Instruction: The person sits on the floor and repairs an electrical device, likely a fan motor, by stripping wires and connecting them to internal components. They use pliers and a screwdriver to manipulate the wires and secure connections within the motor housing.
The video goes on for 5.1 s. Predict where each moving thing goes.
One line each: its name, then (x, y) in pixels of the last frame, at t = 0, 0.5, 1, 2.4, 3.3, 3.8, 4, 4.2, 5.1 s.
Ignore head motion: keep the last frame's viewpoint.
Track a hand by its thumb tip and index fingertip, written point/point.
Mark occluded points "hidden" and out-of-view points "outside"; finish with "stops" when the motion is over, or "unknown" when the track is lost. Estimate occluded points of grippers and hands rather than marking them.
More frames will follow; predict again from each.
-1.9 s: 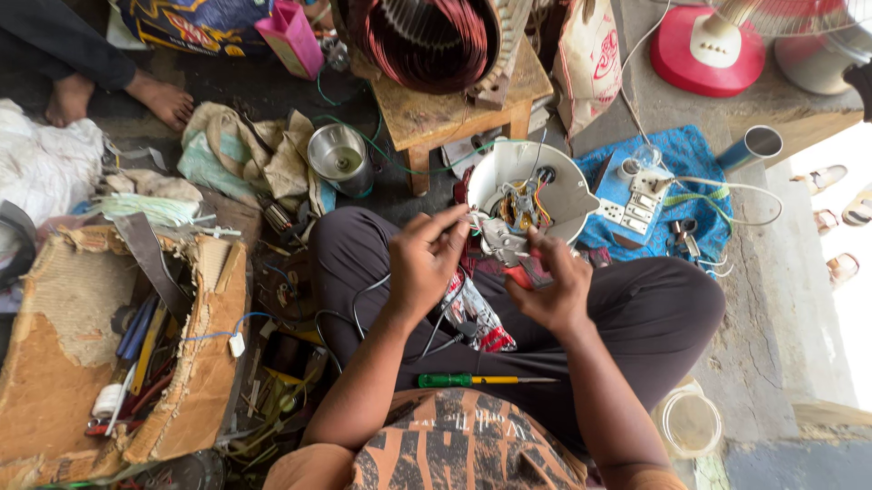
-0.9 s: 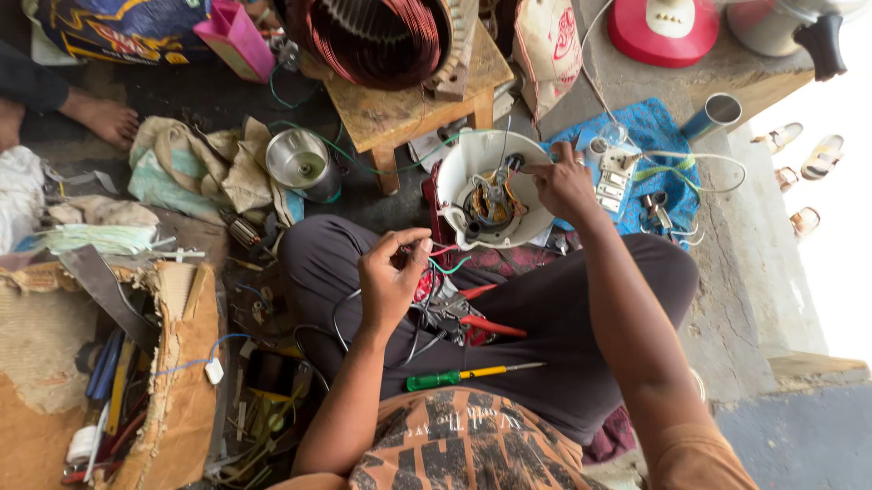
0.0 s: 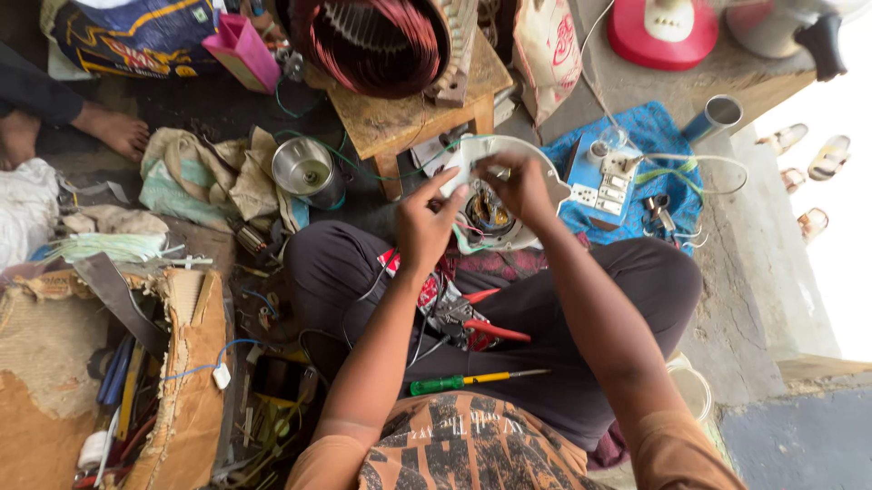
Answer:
black power cord with red and green leads: (422, 265) (437, 262) (435, 263) (435, 260) (434, 261) (434, 261) (431, 260) (428, 263) (408, 289)
left hand: (462, 192)/(455, 175) (472, 183)/(468, 176) (474, 190)/(472, 178) (466, 183)/(464, 181) (461, 180)/(459, 175) (451, 184)/(446, 176) (432, 192)/(431, 177) (431, 199)/(426, 181) (413, 215)/(417, 214)
right hand: (481, 175)/(481, 171) (479, 186)/(480, 181) (480, 188)/(481, 183) (515, 179)/(514, 168) (472, 188)/(472, 183) (484, 182)/(483, 170) (473, 200)/(474, 185) (469, 217)/(470, 202) (482, 214)/(484, 190)

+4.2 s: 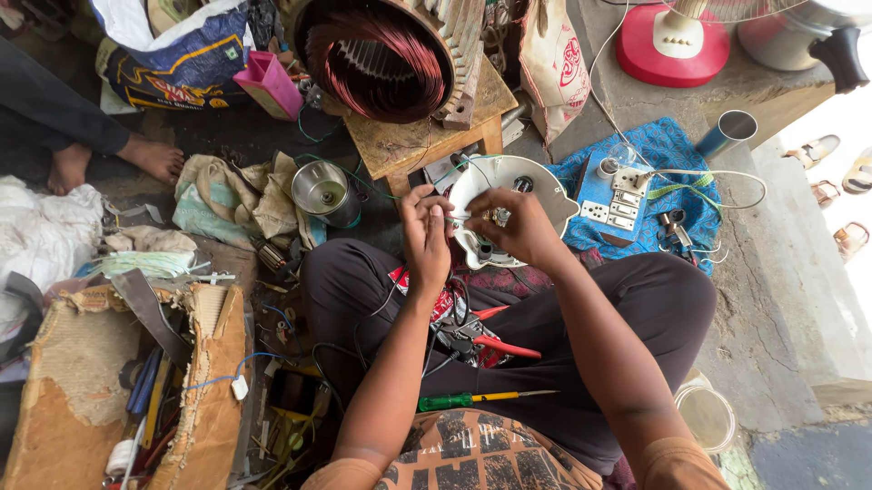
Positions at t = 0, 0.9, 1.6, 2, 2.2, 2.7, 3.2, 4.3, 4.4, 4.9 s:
red-handled wire stripper pliers: (481, 335) (481, 335) (481, 335) (481, 335) (477, 331) (484, 334) (496, 303) (488, 282) (487, 280) (495, 280)
black power cord with red and green leads: (433, 268) (413, 294) (412, 292) (408, 296) (403, 293) (399, 301) (380, 300) (403, 304) stops
left hand: (436, 206)/(431, 189) (417, 221)/(421, 221) (420, 239)/(423, 233) (422, 238)/(422, 232) (408, 236)/(411, 234) (403, 239)/(403, 242) (366, 235)/(367, 220) (446, 246)/(447, 230) (446, 245)/(446, 229) (452, 248)/(452, 244)
right hand: (472, 223)/(474, 208) (485, 219)/(485, 197) (477, 253)/(476, 246) (485, 260)/(504, 256) (475, 340)/(486, 322) (489, 337)/(492, 325) (498, 336)/(488, 296) (495, 294)/(487, 239) (495, 294)/(488, 239) (503, 310)/(490, 250)

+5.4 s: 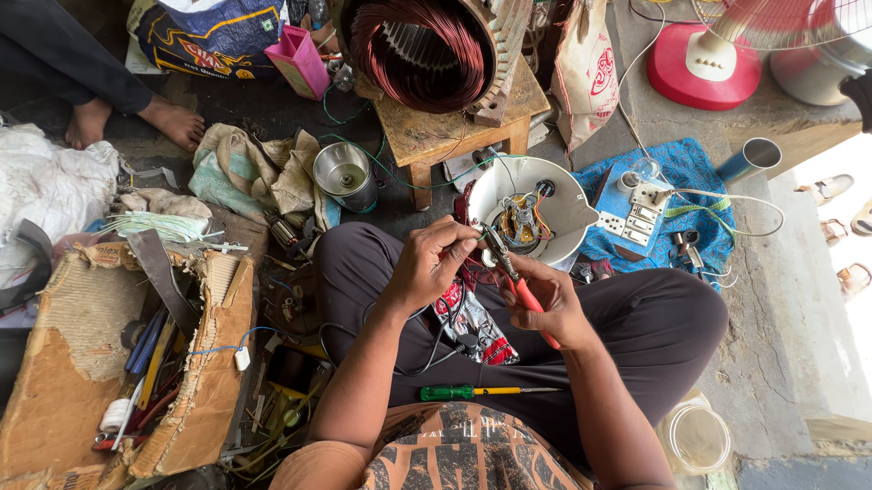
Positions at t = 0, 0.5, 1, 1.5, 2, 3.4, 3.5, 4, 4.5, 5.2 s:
red-handled wire stripper pliers: (515, 280) (510, 279) (511, 282) (508, 280) (511, 289) (479, 322) (480, 319) (486, 292) (499, 283) (501, 283)
black power cord with red and green leads: (420, 289) (423, 288) (424, 289) (426, 290) (428, 294) (392, 287) (392, 285) (410, 287) (421, 292) (423, 294)
left hand: (473, 239)/(479, 237) (476, 236)/(478, 233) (475, 240)/(481, 242) (481, 239)/(484, 240) (483, 245)/(484, 251) (372, 218)/(390, 220) (361, 213)/(381, 215) (397, 216)/(415, 216) (466, 264)/(471, 242) (478, 258)/(476, 244)
right hand: (513, 324)/(501, 255) (513, 310)/(510, 248) (510, 320)/(505, 255) (512, 307)/(513, 249) (506, 327)/(506, 259) (493, 346)/(464, 294) (499, 338)/(473, 285) (491, 312)/(486, 267) (511, 304)/(508, 255) (511, 304)/(511, 254)

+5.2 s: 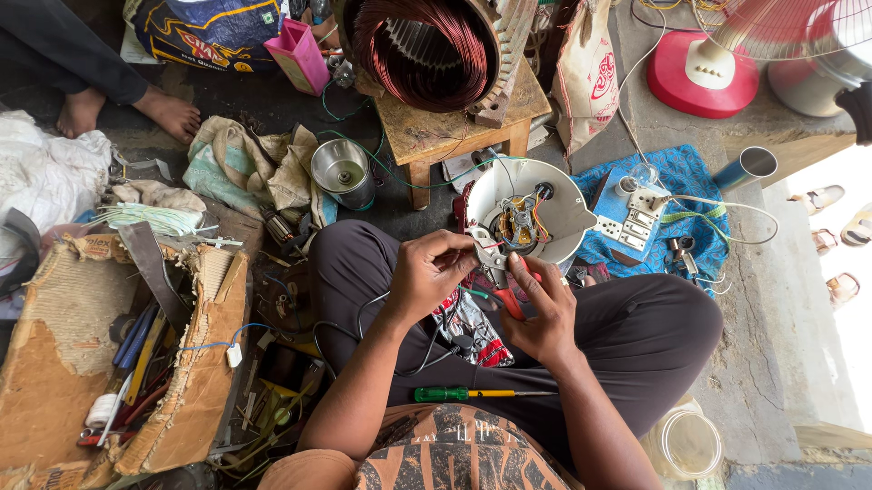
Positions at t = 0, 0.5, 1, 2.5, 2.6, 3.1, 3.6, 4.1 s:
red-handled wire stripper pliers: (500, 283) (504, 284) (508, 295) (487, 329) stops
black power cord with red and green leads: (422, 293) (423, 297) (426, 302) (431, 321) (433, 320) (444, 319) (438, 312) (420, 305)
left hand: (478, 258)/(476, 244) (478, 255)/(472, 252) (479, 268)/(476, 265) (504, 290)/(496, 283) (505, 290)/(498, 284) (514, 289)/(510, 285) (503, 277)/(505, 270) (479, 274)/(477, 265)
right hand: (509, 305)/(511, 254) (512, 304)/(512, 254) (509, 337)/(504, 270) (510, 286)/(510, 274) (513, 288)/(511, 276) (521, 285)/(521, 279) (532, 280)/(530, 268) (509, 279)/(523, 286)

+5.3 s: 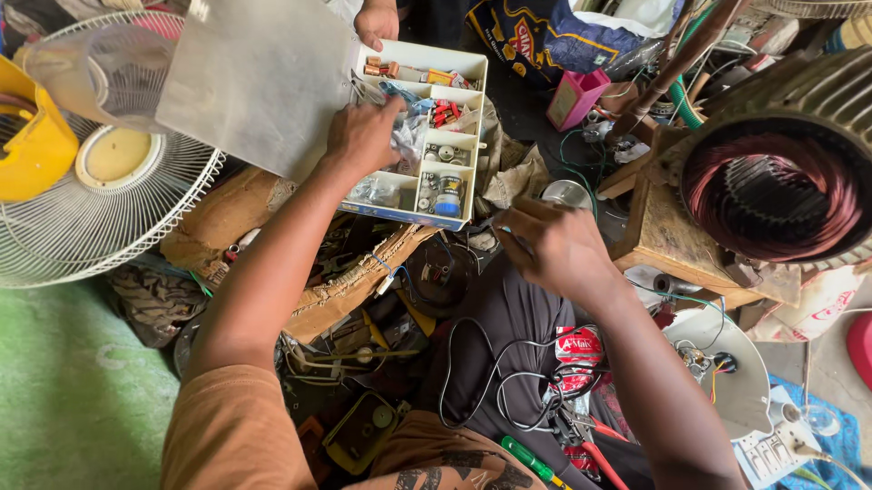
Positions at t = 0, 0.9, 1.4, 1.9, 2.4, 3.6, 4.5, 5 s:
black power cord with red and green leads: (511, 347) (494, 339) (513, 357) (527, 369) (535, 387) (616, 424) (572, 392) (554, 378)
small clear plastic packet: (406, 125) (463, 145) (463, 145) (463, 145) (463, 145) hidden hidden hidden
left hand: (400, 153)/(396, 111) (373, 121)/(374, 128) (366, 135)/(366, 139) (366, 139)/(374, 138) (439, 121)/(441, 107) (648, 408)/(659, 394) (617, 361)/(615, 359) (590, 340)/(594, 345)
right hand: (502, 237)/(504, 228) (464, 207)/(462, 199) (502, 230)/(504, 224) (538, 255)/(540, 250) (570, 289)/(575, 285) (761, 473)/(748, 456) (688, 307)/(694, 291) (685, 282)/(685, 267)

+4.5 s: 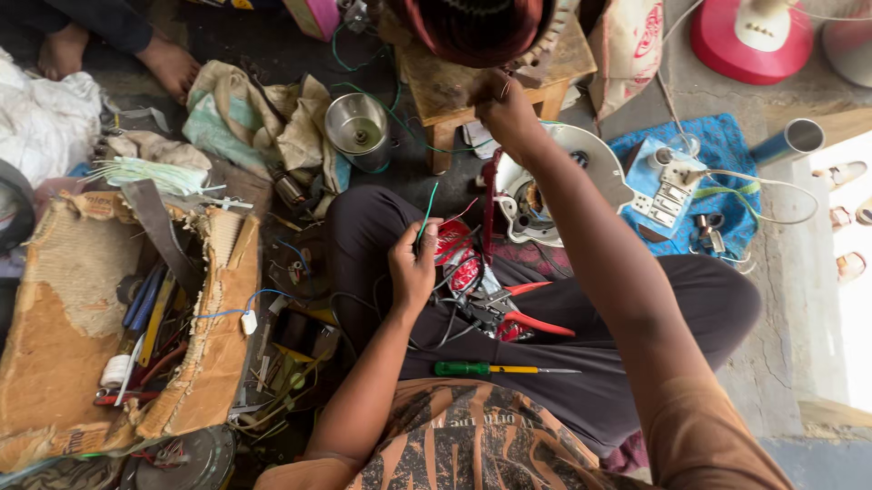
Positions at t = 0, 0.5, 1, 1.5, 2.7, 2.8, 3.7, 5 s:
black power cord with red and green leads: (422, 279) (411, 275) (412, 276) (427, 282) (442, 288) (442, 287) (451, 285) (449, 286)
left hand: (434, 225)/(440, 220) (414, 221)/(424, 220) (418, 220)/(420, 225) (467, 234)/(468, 235) (509, 261)/(509, 250) (510, 258)/(507, 250) (526, 251)/(528, 240) (508, 244)/(506, 232)
right hand: (480, 114)/(470, 98) (459, 95)/(446, 83) (471, 96)/(461, 85) (511, 236)/(508, 209) (531, 244)/(549, 256) (532, 241)/(546, 263) (543, 231)/(556, 247) (520, 243)/(525, 237)

